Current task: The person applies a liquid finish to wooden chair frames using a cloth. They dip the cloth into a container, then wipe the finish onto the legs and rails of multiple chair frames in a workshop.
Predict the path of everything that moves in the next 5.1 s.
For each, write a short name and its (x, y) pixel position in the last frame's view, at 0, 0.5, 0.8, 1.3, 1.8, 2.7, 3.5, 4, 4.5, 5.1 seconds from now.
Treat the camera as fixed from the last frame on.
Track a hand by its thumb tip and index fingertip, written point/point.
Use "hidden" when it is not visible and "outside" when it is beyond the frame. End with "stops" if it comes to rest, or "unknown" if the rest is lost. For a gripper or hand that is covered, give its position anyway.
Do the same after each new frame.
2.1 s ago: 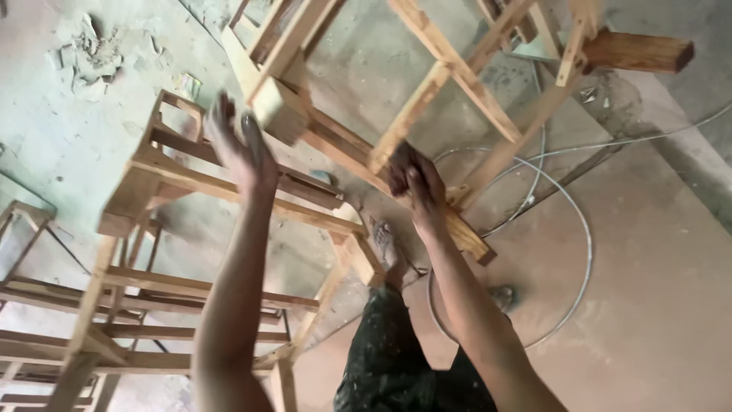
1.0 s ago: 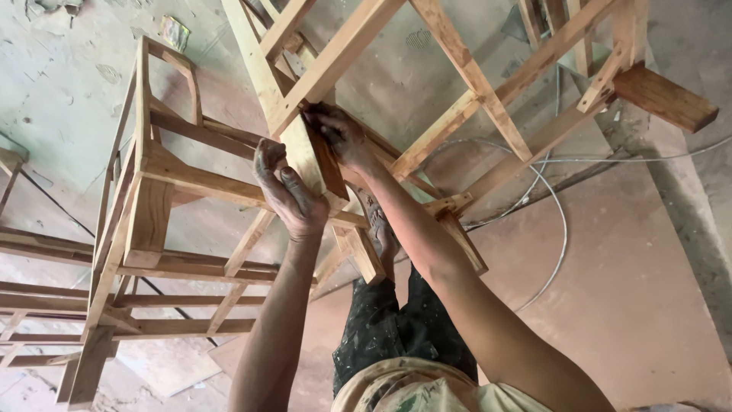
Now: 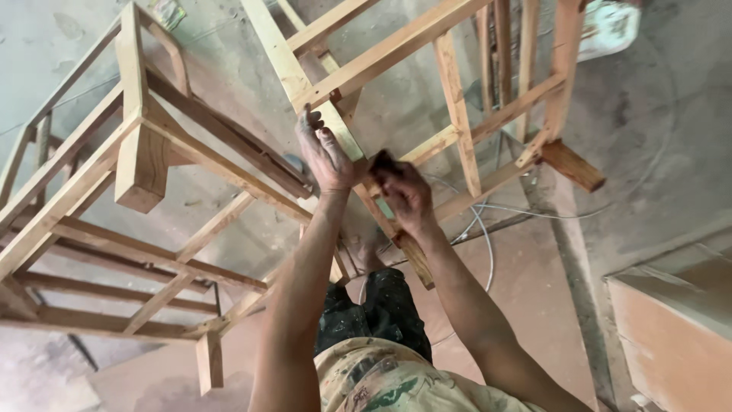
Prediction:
dark stain-soaked cloth: (382, 169) (371, 181) (396, 165) (381, 151) (328, 116) (395, 167) (332, 113) (334, 109) (397, 182) (371, 236)
left hand: (325, 131)/(307, 106) (213, 131)/(186, 111) (194, 158)/(169, 146) (181, 157)/(172, 155) (174, 162)/(172, 162) (172, 158)/(170, 157) (194, 126)/(204, 131) unknown
right hand: (389, 178)/(380, 170) (368, 189)/(363, 175) (393, 183)/(391, 170) (398, 169)/(384, 157) (341, 115)/(325, 116) (428, 166)/(393, 169) (345, 135)/(349, 130) (340, 123)/(338, 120) (408, 193)/(400, 189) (377, 245)/(379, 238)

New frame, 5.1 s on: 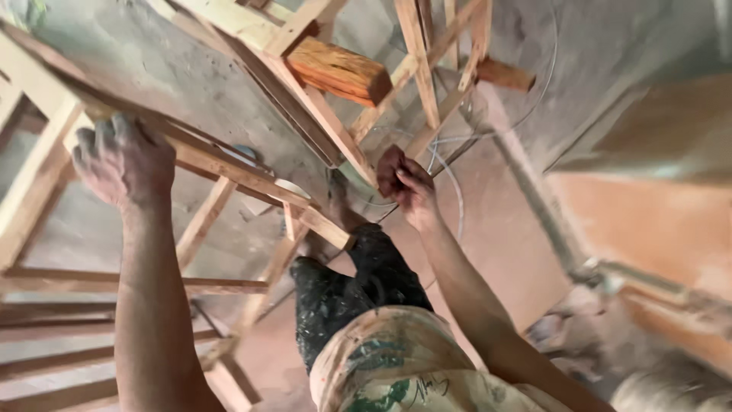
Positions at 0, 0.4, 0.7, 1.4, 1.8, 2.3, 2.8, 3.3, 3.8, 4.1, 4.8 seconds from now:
dark stain-soaked cloth: (390, 171) (378, 128) (365, 101) (315, 77) (289, 107) (314, 94) (347, 94) (343, 94) (396, 257) (442, 346) (522, 344)
left hand: (134, 131)/(130, 135) (103, 138)/(101, 147) (88, 134)/(89, 147) (34, 122)/(27, 137) (19, 122)/(16, 138) (15, 123)/(11, 139) (21, 122)/(16, 140) (84, 123)/(74, 139) (119, 107)/(106, 125) (273, 196)/(266, 174) (517, 335)/(515, 321)
right hand: (400, 175)/(398, 170) (387, 132)/(379, 127) (357, 108)/(372, 93) (310, 67)/(322, 52) (298, 99)/(284, 95) (310, 96)/(322, 76) (339, 105)/(343, 107) (338, 84)/(350, 67) (396, 254)/(393, 252) (445, 343)/(443, 342) (537, 347)/(537, 343)

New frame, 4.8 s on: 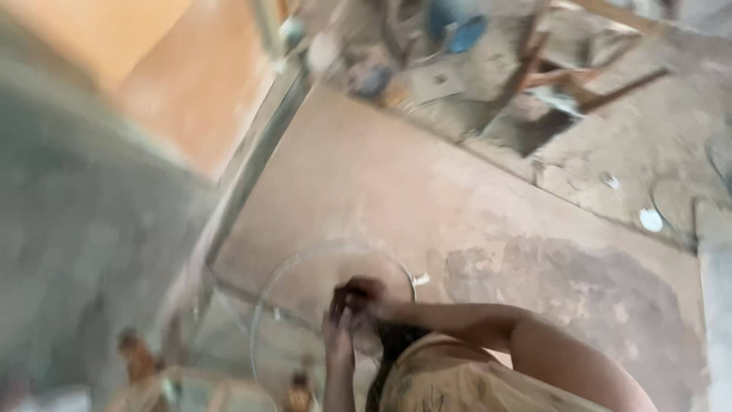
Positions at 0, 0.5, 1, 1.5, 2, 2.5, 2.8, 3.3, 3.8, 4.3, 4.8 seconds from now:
dark stain-soaked cloth: (355, 298) (282, 245) (178, 200) (71, 184) outside outside outside outside outside outside outside
white plastic jug of finish: hidden hidden outside outside outside outside outside outside outside (50, 403) (23, 380)
left hand: (349, 306)/(340, 292) (272, 248)/(274, 243) (180, 202)/(170, 199) (83, 193)/(71, 207) (8, 223)/outside outside outside outside outside outside outside
right hand: (346, 301)/(343, 296) (286, 226)/(289, 223) (177, 183)/(179, 191) (40, 172)/(43, 174) outside outside outside outside outside outside outside

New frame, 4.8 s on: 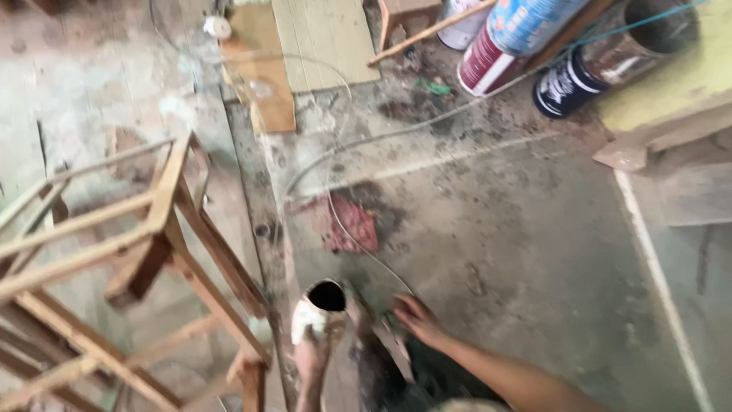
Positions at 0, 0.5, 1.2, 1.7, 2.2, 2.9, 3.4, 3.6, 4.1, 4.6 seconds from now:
dark stain-soaked cloth: (403, 307) outside outside outside outside outside outside outside outside outside
white plastic jug of finish: (319, 315) outside outside outside outside outside outside outside outside outside
left hand: (329, 325)/(308, 315) outside outside outside outside outside outside outside outside outside
right hand: (394, 308)/(389, 292) outside outside outside outside outside outside outside outside outside

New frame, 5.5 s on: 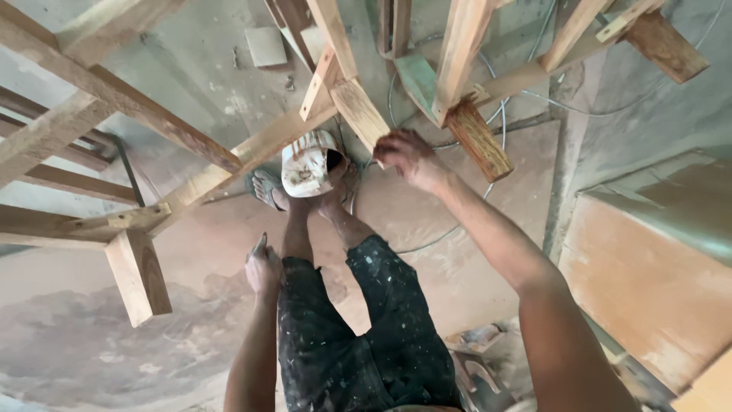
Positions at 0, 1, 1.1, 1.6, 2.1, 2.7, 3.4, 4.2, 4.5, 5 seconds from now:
dark stain-soaked cloth: (387, 149) (353, 87) (350, 89) (410, 153) (363, 95) (403, 192) (428, 138) (427, 136) (402, 144) (360, 56)
left hand: (270, 242)/(266, 224) (356, 252)/(345, 241) (366, 252)/(355, 241) (355, 258)/(345, 248) (353, 263)/(345, 255) (370, 257)/(361, 248) (373, 264)/(361, 255) (382, 271)/(368, 260) (393, 263)/(380, 255) (415, 252)/(403, 247)
right hand: (389, 161)/(370, 151) (359, 95)/(339, 84) (358, 103)/(340, 93) (406, 163)/(393, 149) (355, 89)/(348, 71) (398, 194)/(391, 183) (431, 151)/(415, 140) (433, 149)/(424, 136) (419, 150)/(400, 150) (375, 68)/(375, 60)

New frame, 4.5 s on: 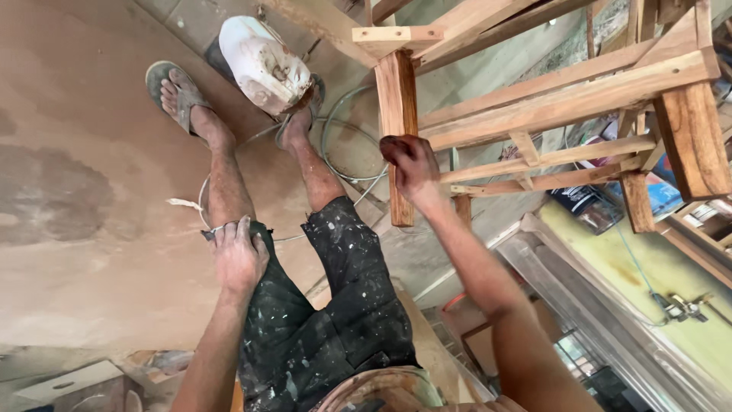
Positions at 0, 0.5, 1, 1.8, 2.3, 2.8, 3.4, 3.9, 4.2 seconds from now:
dark stain-soaked cloth: (393, 148) (381, 48) (384, 51) (379, 185) (333, 152) (337, 125) (356, 45) (341, 42) (352, 119)
left hand: (257, 235)/(246, 216) (281, 239)/(269, 226) (279, 232)/(268, 221) (244, 205)/(242, 183) (143, 229)/(154, 200) (143, 228)/(150, 193) (73, 186)/(81, 152) (103, 188)/(106, 160) (105, 192)/(97, 170)
right hand: (399, 164)/(389, 150) (382, 70)/(385, 64) (385, 71)/(381, 68) (378, 187)/(382, 171) (341, 166)/(336, 146) (340, 126)/(344, 116) (362, 39)/(372, 47) (342, 39)/(351, 42) (345, 120)/(358, 118)

